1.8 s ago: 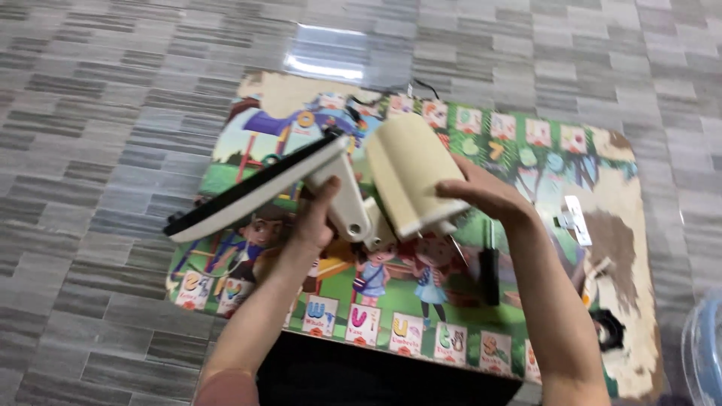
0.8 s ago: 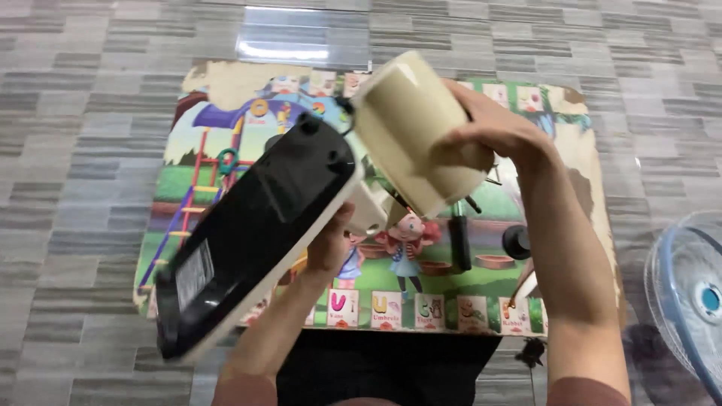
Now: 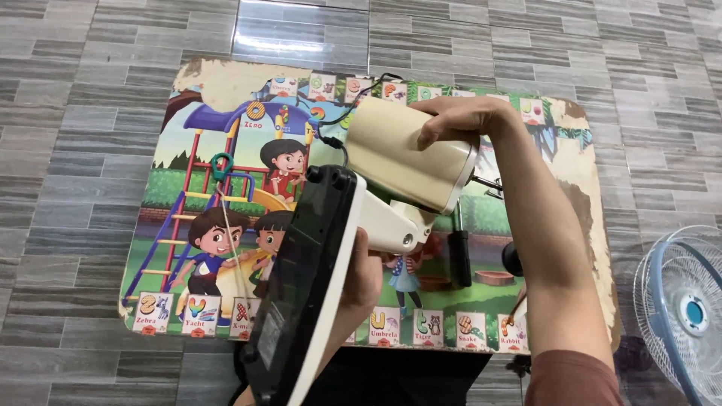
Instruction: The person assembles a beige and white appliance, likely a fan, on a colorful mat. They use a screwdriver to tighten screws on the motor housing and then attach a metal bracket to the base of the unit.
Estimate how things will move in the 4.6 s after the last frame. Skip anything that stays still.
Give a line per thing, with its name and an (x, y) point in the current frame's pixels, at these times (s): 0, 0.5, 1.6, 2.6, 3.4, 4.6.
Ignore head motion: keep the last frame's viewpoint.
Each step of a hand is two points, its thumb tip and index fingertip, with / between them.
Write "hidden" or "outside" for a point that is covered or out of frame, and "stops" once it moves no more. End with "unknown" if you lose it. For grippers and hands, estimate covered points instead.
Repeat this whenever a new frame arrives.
beige and white fan body with black base: (359, 214) (354, 212) (368, 208) (404, 200) (398, 193) (392, 193)
left hand: (350, 224)/(383, 230) (352, 232)/(364, 210) (256, 260)/(268, 226) (356, 196)/(369, 191) (374, 238)/(373, 191) (344, 199)/(370, 190)
right hand: (427, 143)/(408, 131) (412, 136)/(397, 128) (442, 175)/(467, 161) (413, 115)/(416, 119) (539, 205)/(534, 199) (526, 195)/(529, 177)

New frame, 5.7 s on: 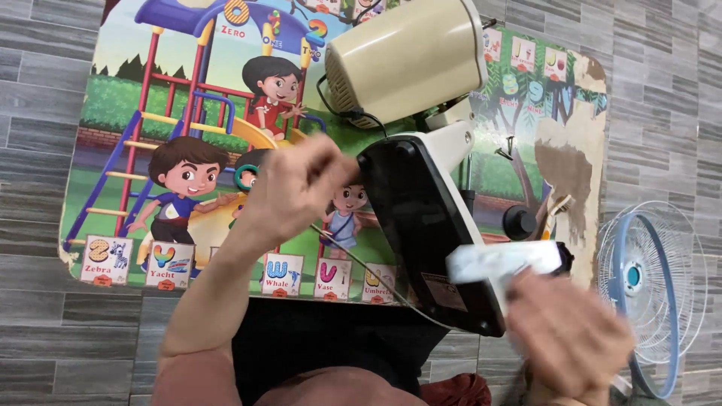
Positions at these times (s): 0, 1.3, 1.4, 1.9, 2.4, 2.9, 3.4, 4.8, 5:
beige and white fan body with black base: (423, 152) (415, 152) (416, 151) (418, 151) (424, 144) (423, 149) (418, 151) (443, 148) (448, 152)
T-shaped metal bracket: (504, 263) (401, 220) (400, 219) (413, 216) (436, 216) (431, 221) (426, 216) (455, 213) (459, 215)
long metal screw: (510, 144) (510, 144) (510, 144) (510, 144) hidden hidden hidden (551, 204) (511, 210)
left hand: (351, 168)/(342, 177) (379, 220)/(383, 211) (381, 219)/(383, 211) (383, 199)/(400, 193) (403, 188)/(410, 160) (394, 190)/(385, 163) (402, 220)/(398, 163) (427, 220)/(423, 152) (427, 217)/(420, 162)
right hand: (520, 292)/(514, 300) (422, 230)/(460, 158) (419, 221)/(454, 154) (441, 215)/(456, 169) (466, 203)/(473, 157) (464, 207)/(477, 158) (445, 208)/(469, 167) (571, 196)/(575, 184) (519, 203)/(523, 202)

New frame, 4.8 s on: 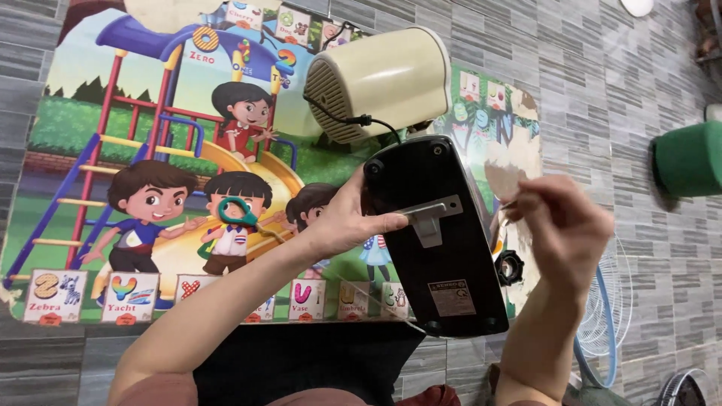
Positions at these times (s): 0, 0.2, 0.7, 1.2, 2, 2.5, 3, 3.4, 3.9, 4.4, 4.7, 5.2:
beige and white fan body with black base: (412, 158) (416, 162) (415, 160) (413, 159) (410, 157) (411, 160) (406, 167) (404, 169) (401, 170) (398, 166) (397, 164) (410, 171)
T-shaped metal bracket: (426, 217) (430, 218) (430, 220) (430, 219) (428, 232) (424, 229) (421, 227) (415, 230) (413, 226) stops
long metal screw: (505, 205) (477, 210) (467, 212) (467, 210) (465, 225) (467, 231) (451, 234) (438, 228) (427, 219) hidden hidden hidden
left hand: (402, 224)/(393, 162) (401, 222)/(391, 171) (400, 223)/(390, 167) (401, 220)/(388, 167) (403, 233)/(395, 165) (404, 224)/(397, 171) (400, 224)/(392, 179) (394, 232)/(389, 181) (393, 228)/(388, 181) (392, 226)/(381, 185) (393, 226)/(383, 183) (388, 225)/(386, 194)
right hand: (521, 197)/(524, 186) (484, 203)/(488, 201) (476, 204)/(474, 207) (478, 204)/(473, 206) (474, 237)/(468, 235) (472, 245)/(471, 248) (451, 250)/(445, 252) (439, 245)/(430, 239) (434, 221)/(434, 211) (430, 214)/(428, 206) (434, 213)/(427, 212) (438, 209)/(436, 208)

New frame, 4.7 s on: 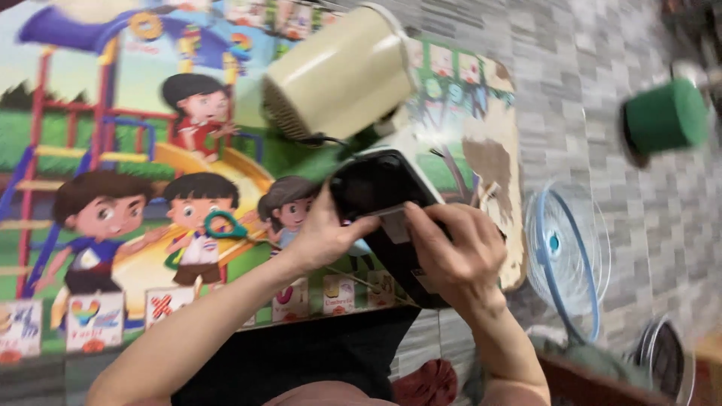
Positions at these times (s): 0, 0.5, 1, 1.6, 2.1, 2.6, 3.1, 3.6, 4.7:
beige and white fan body with black base: (372, 160) (386, 166) (391, 165) (402, 161) (417, 175) (412, 174) (394, 163) (376, 158) (365, 167)
T-shaped metal bracket: (393, 220) (393, 220) (397, 224) (407, 224) (415, 224) (412, 227) (402, 228) (395, 227) (396, 230)
black-handled screwdriver: hidden hidden hidden hidden (454, 195) (454, 195) (495, 242) (545, 300) (404, 286)
left hand: (376, 224)/(360, 180) (370, 223)/(365, 190) (350, 217)/(322, 209) (407, 211)/(412, 210) (413, 216)/(415, 213) (410, 217)/(409, 213) (407, 216)/(402, 214) (397, 210)/(400, 211) (404, 208)/(402, 210)
right hand: (415, 210)/(407, 210) (419, 206)/(416, 206) (415, 209)/(413, 209) (412, 211)/(415, 207) (525, 228)/(532, 224) (441, 250)/(443, 227) (422, 236)/(425, 223) (568, 312)/(549, 329) (440, 303)/(426, 295)

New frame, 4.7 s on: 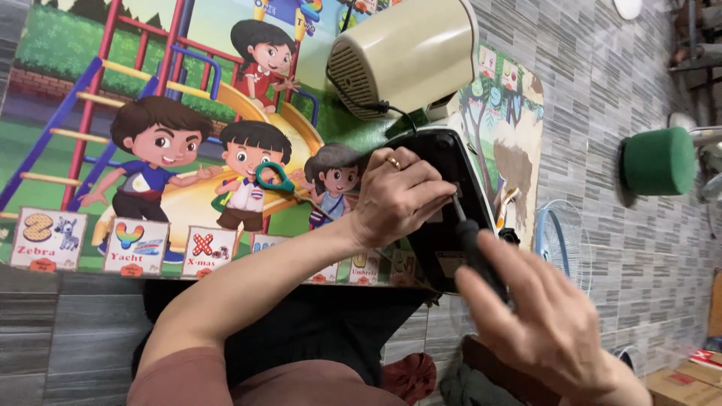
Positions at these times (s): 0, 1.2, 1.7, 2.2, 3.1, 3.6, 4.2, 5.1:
beige and white fan body with black base: (423, 138) (441, 141) (463, 129) (473, 121) (500, 131) (511, 133) (515, 134) (520, 135)
T-shaped metal bracket: (438, 206) (454, 193) (470, 184) (486, 157) (520, 172) stops
black-handled screwdriver: (474, 245) (497, 270) (553, 247) (579, 204) (694, 258) (709, 234) (707, 220) outside
long metal screw: (455, 196) (474, 210) (507, 191) (533, 186) (580, 177) (578, 177) (580, 173) (620, 181)
left hand: (451, 187)/(449, 188) (432, 192)/(429, 176) (459, 191)/(439, 131) (472, 172)/(449, 122) (509, 178)/(482, 125) (516, 183)/(497, 115) (514, 185)/(496, 114) (516, 182)/(497, 120)
right hand: (473, 284)/(469, 268) (504, 270)/(497, 261) (555, 240)/(564, 245) (583, 195)/(615, 190) (678, 252)/(707, 243) (709, 226)/outside (684, 211)/(711, 210) (665, 229)/(696, 213)

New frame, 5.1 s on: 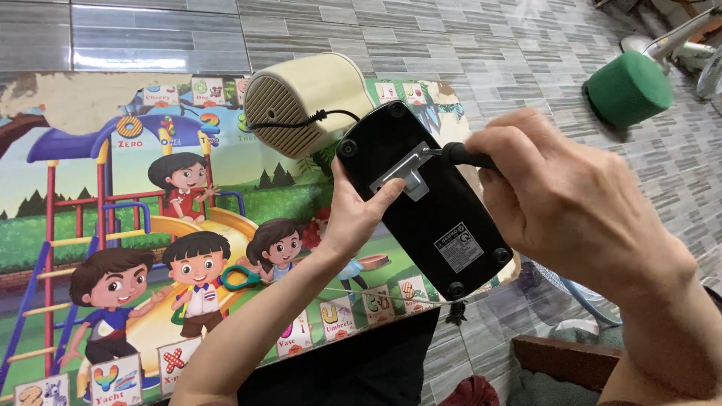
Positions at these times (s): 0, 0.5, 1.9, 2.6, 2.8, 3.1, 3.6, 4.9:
black-handled screwdriver: (468, 155) (472, 147) (494, 160) (480, 151) (482, 157) (497, 134) (488, 139) (490, 140)
right hand: (490, 166)/(489, 146) (494, 151)/(505, 115) (444, 165)/(437, 152) (440, 160)/(431, 158) (441, 165)/(432, 166) (453, 144)/(430, 150) (441, 146)/(486, 90) (517, 149)/(530, 106)

